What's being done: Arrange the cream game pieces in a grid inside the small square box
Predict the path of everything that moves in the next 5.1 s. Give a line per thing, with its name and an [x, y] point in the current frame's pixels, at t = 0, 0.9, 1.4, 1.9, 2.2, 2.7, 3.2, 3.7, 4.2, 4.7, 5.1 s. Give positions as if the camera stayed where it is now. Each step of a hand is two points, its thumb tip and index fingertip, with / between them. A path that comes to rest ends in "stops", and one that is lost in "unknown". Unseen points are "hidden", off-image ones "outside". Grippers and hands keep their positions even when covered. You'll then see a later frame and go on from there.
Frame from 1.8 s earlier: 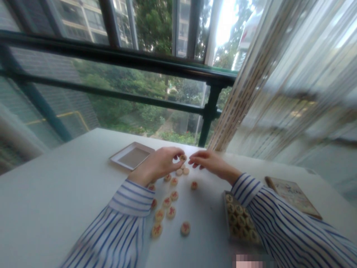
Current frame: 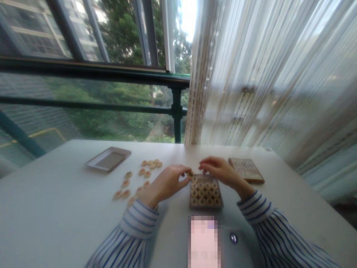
cream round game piece with dark character: [190, 173] [196, 177] [196, 177] [195, 177] [195, 176] [197, 177] [196, 176] [194, 176] [195, 176] [200, 175] [204, 175]
left hand: [190, 178]/[195, 173] [198, 181]/[198, 174] [198, 182]/[197, 177] [196, 179]/[195, 179] [195, 177]/[195, 177] [195, 178]/[196, 176] [194, 177]/[195, 175] [191, 175]/[193, 174] [192, 176]/[193, 174] [190, 177]/[190, 174] [191, 180]/[190, 176]
right hand: [202, 167]/[199, 165] [200, 177]/[199, 177] [200, 179]/[198, 178] [199, 182]/[196, 179] [199, 179]/[195, 177] [199, 176]/[197, 175] [198, 180]/[194, 176] [196, 181]/[193, 175] [196, 182]/[193, 176] [201, 178]/[199, 174] [203, 180]/[203, 177]

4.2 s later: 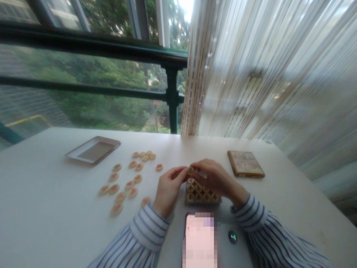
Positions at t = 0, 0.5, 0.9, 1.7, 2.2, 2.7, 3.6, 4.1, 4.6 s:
cream round game piece with dark character: [191, 170] [197, 168] [201, 168] [202, 171] stops
right hand: [192, 177]/[190, 170] [198, 173]/[196, 168] [200, 174]/[201, 171] [201, 173]/[205, 176] stops

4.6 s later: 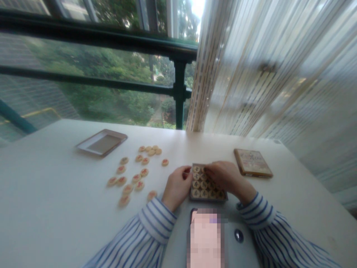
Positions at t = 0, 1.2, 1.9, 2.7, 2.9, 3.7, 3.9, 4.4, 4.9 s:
left hand: [194, 173]/[194, 169] [195, 173]/[194, 169] [194, 173]/[194, 169] [195, 173]/[194, 169] [195, 173]/[194, 169] [194, 173]/[194, 169] [194, 173]/[194, 169] [193, 170]/[192, 165] [176, 154]/[176, 149]
right hand: [207, 171]/[210, 174] [207, 170]/[208, 174] [208, 171]/[209, 174] [209, 171]/[209, 174] [209, 172]/[209, 174] [208, 171]/[209, 174] [209, 171]/[209, 173] [209, 167]/[211, 171] [211, 159]/[209, 159]

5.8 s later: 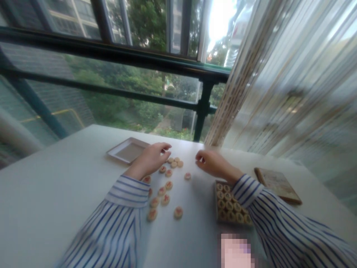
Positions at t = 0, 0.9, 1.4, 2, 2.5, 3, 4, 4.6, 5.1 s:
cream round game piece with red character: [180, 164] [180, 164] [180, 159] [179, 154] [179, 156] [177, 167] [178, 176] stops
left hand: [171, 152]/[171, 148] [169, 157]/[170, 152] [170, 156]/[172, 151] [180, 156]/[180, 151] [180, 157]/[181, 156] [179, 169]/[179, 168] [177, 164]/[173, 162] [176, 165]/[172, 165] [176, 163]/[175, 160]
right hand: [198, 163]/[197, 161] [182, 166]/[180, 164] [179, 159]/[180, 159] [182, 153]/[181, 155] [183, 154]/[182, 155] [187, 154]/[185, 155] [188, 158]/[186, 159] stops

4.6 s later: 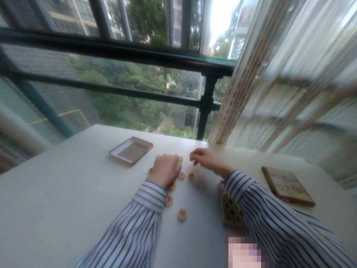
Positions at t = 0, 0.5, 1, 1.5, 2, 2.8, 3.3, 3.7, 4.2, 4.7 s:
cream round game piece with red character: hidden hidden [181, 155] [184, 152] [184, 150] [188, 154] [194, 161] [193, 167] hidden hidden
left hand: [180, 164]/[176, 164] [180, 162]/[179, 159] [183, 155]/[184, 150] [187, 153]/[186, 147] [185, 150]/[186, 147] [185, 153]/[186, 153] [168, 151]/[168, 149] [167, 153]/[167, 150] stops
right hand: [191, 157]/[189, 159] [192, 158]/[190, 159] [194, 157]/[192, 158] [195, 156]/[193, 157] [194, 154]/[192, 152] [190, 160]/[189, 155] [194, 163]/[194, 163] [194, 168]/[195, 167] [190, 165]/[189, 159] [182, 161]/[179, 156]

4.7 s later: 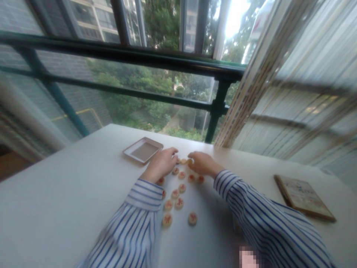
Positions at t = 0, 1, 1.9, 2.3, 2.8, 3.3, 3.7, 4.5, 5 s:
cream round game piece with dark character: [189, 162] [192, 156] [195, 155] [196, 155] [199, 155] [207, 162] [219, 171] [249, 180] [252, 179]
left hand: [177, 156]/[178, 153] [178, 152]/[180, 149] [195, 159]/[194, 152] [199, 159]/[197, 155] [199, 159]/[199, 154] [207, 166]/[207, 161] [218, 176]/[216, 168] [245, 185]/[244, 175] [250, 183]/[248, 175]
right hand: [191, 163]/[188, 158] [192, 157]/[191, 156] [198, 155]/[194, 155] [200, 155]/[196, 156] [211, 163]/[207, 161] [232, 172]/[227, 168] [246, 178]/[238, 172] [269, 182]/[258, 174] [256, 181]/[249, 177]

